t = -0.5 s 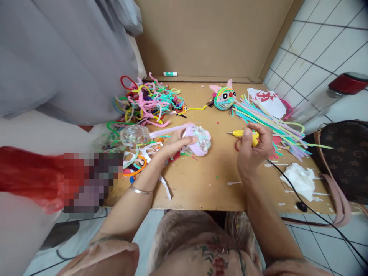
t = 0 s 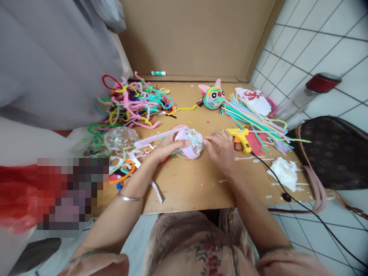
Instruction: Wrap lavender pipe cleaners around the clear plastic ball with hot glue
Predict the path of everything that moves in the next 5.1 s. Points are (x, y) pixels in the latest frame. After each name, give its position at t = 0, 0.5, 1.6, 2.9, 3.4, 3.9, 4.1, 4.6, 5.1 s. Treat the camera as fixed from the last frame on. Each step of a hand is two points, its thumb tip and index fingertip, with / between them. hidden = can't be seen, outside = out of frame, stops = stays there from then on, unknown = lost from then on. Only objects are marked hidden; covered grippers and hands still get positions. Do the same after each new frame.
yellow hot glue gun: (240, 137) (237, 134) (218, 120) (215, 124) stops
right hand: (204, 140)/(202, 138) (231, 139)/(245, 137) (216, 130)/(224, 127) (217, 133)/(223, 128) stops

